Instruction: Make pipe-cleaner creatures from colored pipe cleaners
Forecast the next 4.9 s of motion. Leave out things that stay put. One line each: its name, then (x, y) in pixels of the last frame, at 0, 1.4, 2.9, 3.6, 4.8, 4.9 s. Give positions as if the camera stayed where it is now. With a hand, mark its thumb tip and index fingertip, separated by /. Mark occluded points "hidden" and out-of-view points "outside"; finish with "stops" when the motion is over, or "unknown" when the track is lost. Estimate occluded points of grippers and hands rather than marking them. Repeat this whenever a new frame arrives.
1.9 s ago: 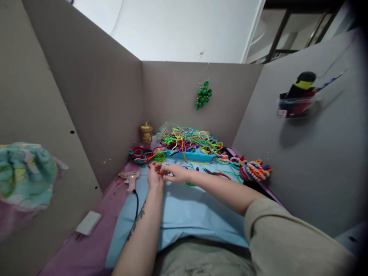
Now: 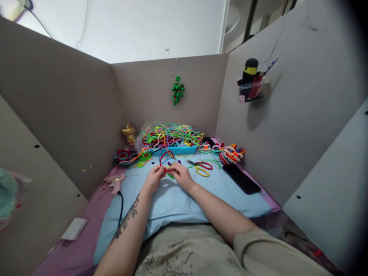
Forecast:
red pipe cleaner: (166, 153) (176, 158) hidden hidden (169, 174) (169, 174)
left hand: (165, 167)/(165, 170) (171, 173)/(172, 176) (169, 173)/(170, 172) (168, 173)/(170, 173) (168, 172)/(170, 173) (167, 170)/(169, 172)

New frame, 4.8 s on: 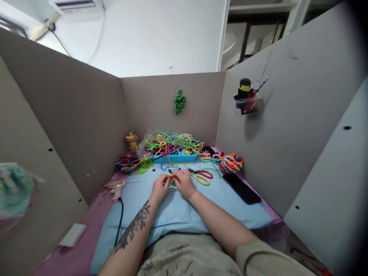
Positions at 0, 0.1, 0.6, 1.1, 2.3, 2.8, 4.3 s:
red pipe cleaner: (170, 181) (170, 181) (165, 182) (164, 191) (174, 197) stops
left hand: (170, 179)/(172, 180) (169, 177)/(170, 179) (166, 174)/(166, 176) (153, 170)/(154, 170) (170, 179)/(169, 179) stops

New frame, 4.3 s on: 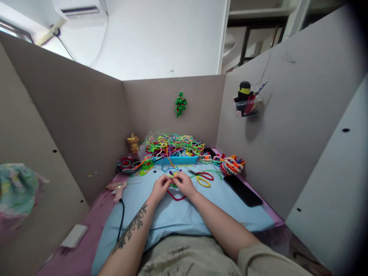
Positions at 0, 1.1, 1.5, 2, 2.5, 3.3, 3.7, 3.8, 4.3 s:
red pipe cleaner: (175, 199) (173, 199) (173, 200) (176, 200) (177, 202) (167, 199) (156, 176) (157, 178) (186, 172)

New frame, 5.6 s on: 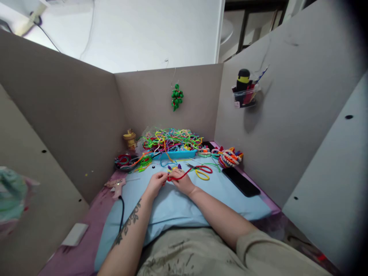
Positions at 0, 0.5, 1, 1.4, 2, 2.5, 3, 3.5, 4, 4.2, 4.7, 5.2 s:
red pipe cleaner: (181, 177) (183, 173) (178, 162) (183, 189) (180, 162) (173, 158) (178, 161) (180, 161) (180, 162) (183, 163) (182, 164) (177, 186)

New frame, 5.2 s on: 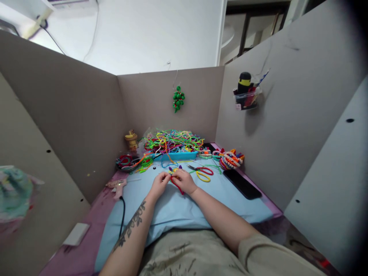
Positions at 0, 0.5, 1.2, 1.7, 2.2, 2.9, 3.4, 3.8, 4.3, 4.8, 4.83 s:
red pipe cleaner: (178, 187) (180, 171) (169, 161) (178, 163) (183, 162) (174, 165) (174, 165) (169, 162) (171, 175) (168, 175) (168, 175)

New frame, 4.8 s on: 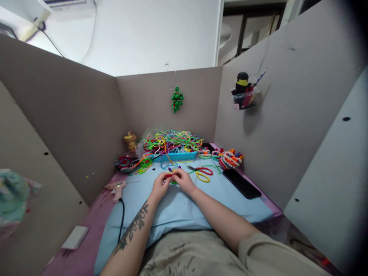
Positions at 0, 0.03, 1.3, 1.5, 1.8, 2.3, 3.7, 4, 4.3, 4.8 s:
red pipe cleaner: (167, 176) (167, 176) (168, 178) (166, 176) (168, 176) (155, 180) (163, 170) (167, 160) stops

